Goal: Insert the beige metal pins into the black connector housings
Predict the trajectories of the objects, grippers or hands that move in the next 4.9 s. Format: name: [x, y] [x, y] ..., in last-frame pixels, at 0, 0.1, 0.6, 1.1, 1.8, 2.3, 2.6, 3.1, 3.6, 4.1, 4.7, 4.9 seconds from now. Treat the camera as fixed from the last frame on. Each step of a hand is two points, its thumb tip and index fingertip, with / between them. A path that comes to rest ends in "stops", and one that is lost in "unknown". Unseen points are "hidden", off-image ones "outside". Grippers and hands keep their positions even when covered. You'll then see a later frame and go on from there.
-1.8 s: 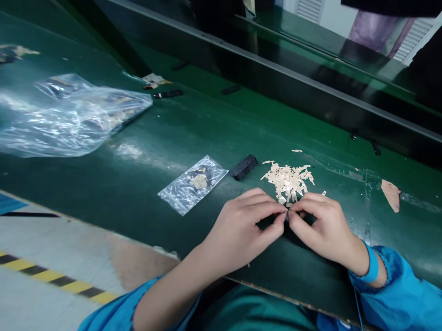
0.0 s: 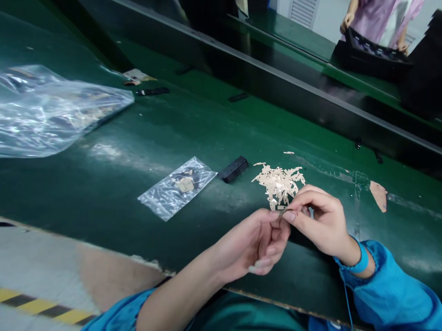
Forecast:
small beige and dark metal pin: [282, 212] [284, 212] [281, 210] [280, 210] [280, 211] [279, 209] [279, 208] [276, 206] stops
black connector housing: [233, 167] [233, 167] [233, 167] [233, 167] [233, 167] [230, 166] [229, 162] [263, 203] [269, 207] stops
left hand: [281, 213]/[280, 241] [280, 212]/[284, 228] [279, 217]/[281, 230] [281, 208]/[274, 219] [282, 207]/[270, 223] [246, 171]/[238, 168] [229, 164]/[223, 170] [263, 209]/[270, 193] [267, 220]/[276, 193] stops
right hand: [283, 212]/[288, 216] [283, 211]/[288, 214] [280, 211]/[284, 210] [273, 219]/[280, 219] [274, 217]/[282, 220] [277, 213]/[284, 216] [277, 212]/[282, 212] [273, 210]/[279, 211] [272, 207]/[278, 210] stops

